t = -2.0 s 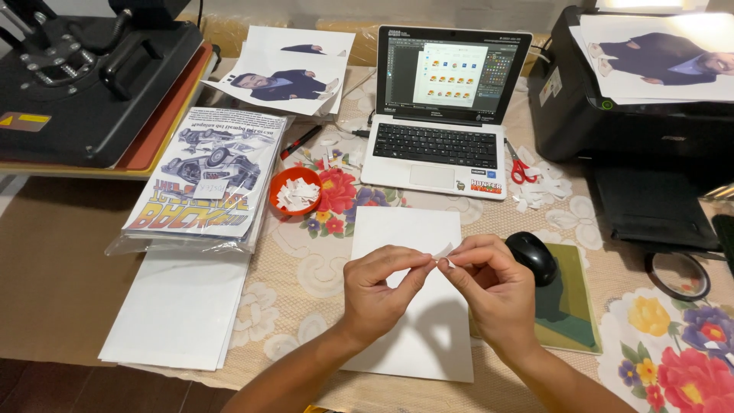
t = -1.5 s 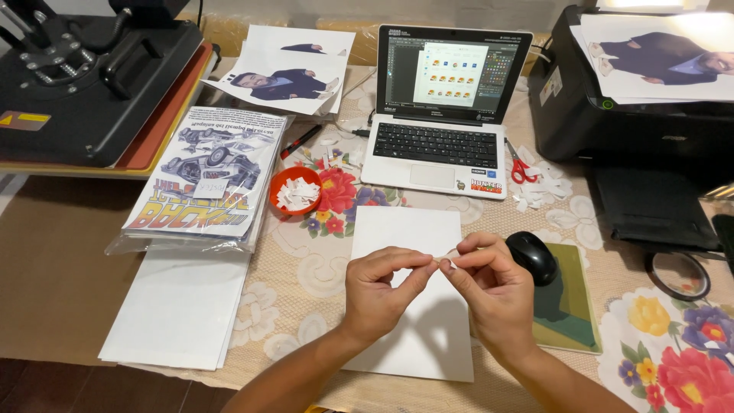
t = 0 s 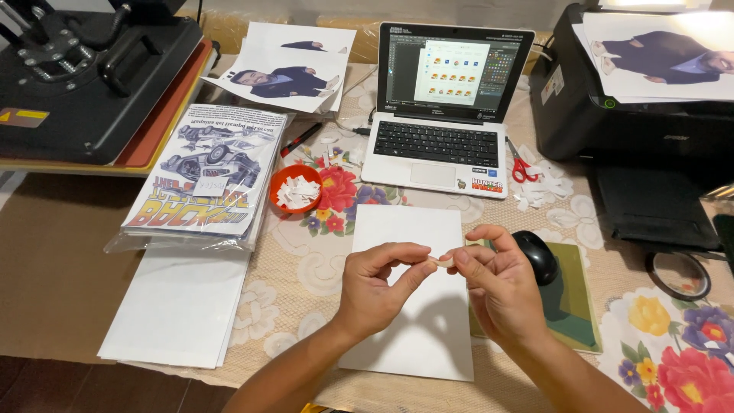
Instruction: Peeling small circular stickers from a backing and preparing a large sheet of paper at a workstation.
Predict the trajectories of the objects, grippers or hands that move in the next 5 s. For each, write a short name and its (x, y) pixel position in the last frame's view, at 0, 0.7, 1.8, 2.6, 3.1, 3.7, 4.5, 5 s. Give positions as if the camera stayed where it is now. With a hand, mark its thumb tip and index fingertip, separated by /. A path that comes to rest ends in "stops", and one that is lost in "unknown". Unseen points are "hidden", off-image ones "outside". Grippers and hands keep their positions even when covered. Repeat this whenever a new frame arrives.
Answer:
small white sticker backing strip: (442, 262) (437, 263) (439, 263) (431, 266) (352, 201) hidden hidden hidden
large white paper sheet: (409, 294) (409, 294) (409, 294) (409, 294) (409, 294) (409, 294) (417, 299) (427, 296)
left hand: (432, 267)/(429, 254) (431, 270)/(424, 249) (435, 271)/(430, 269) (428, 265)/(427, 270) (342, 201)/(342, 200) (287, 167)/(296, 174) (395, 257)/(386, 212) (395, 245)/(406, 202)
right hand: (461, 256)/(470, 238) (440, 275)/(469, 238) (458, 257)/(471, 247) (435, 273)/(460, 249) (458, 268)/(474, 237) (453, 280)/(464, 254) (466, 264)/(482, 245) (480, 237)/(494, 214)

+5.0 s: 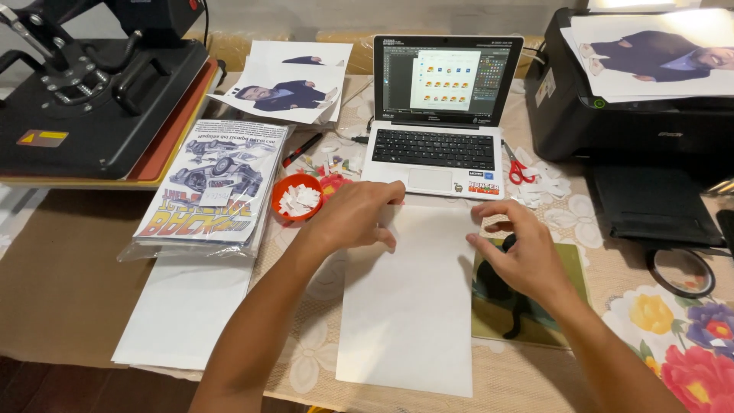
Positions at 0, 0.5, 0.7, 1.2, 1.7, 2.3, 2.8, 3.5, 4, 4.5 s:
large white paper sheet: (406, 294) (407, 305) (406, 310) (396, 265) (401, 218) (398, 237) (395, 354) (409, 327) (409, 337) (409, 337)
left hand: (389, 249)/(398, 207) (411, 246)/(407, 213) (431, 248)/(430, 229) (440, 290)/(439, 278) (455, 317)/(450, 305) (456, 320)/(452, 305) (458, 293)/(447, 285) (422, 260)/(422, 244) (428, 277)/(418, 254) (428, 276)/(417, 253)
right hand: (472, 239)/(485, 216) (462, 230)/(459, 211) (455, 244)/(452, 220) (474, 302)/(476, 306) (465, 313)/(478, 332) (466, 318)/(475, 327) (495, 294)/(503, 271) (433, 250)/(433, 243) stops

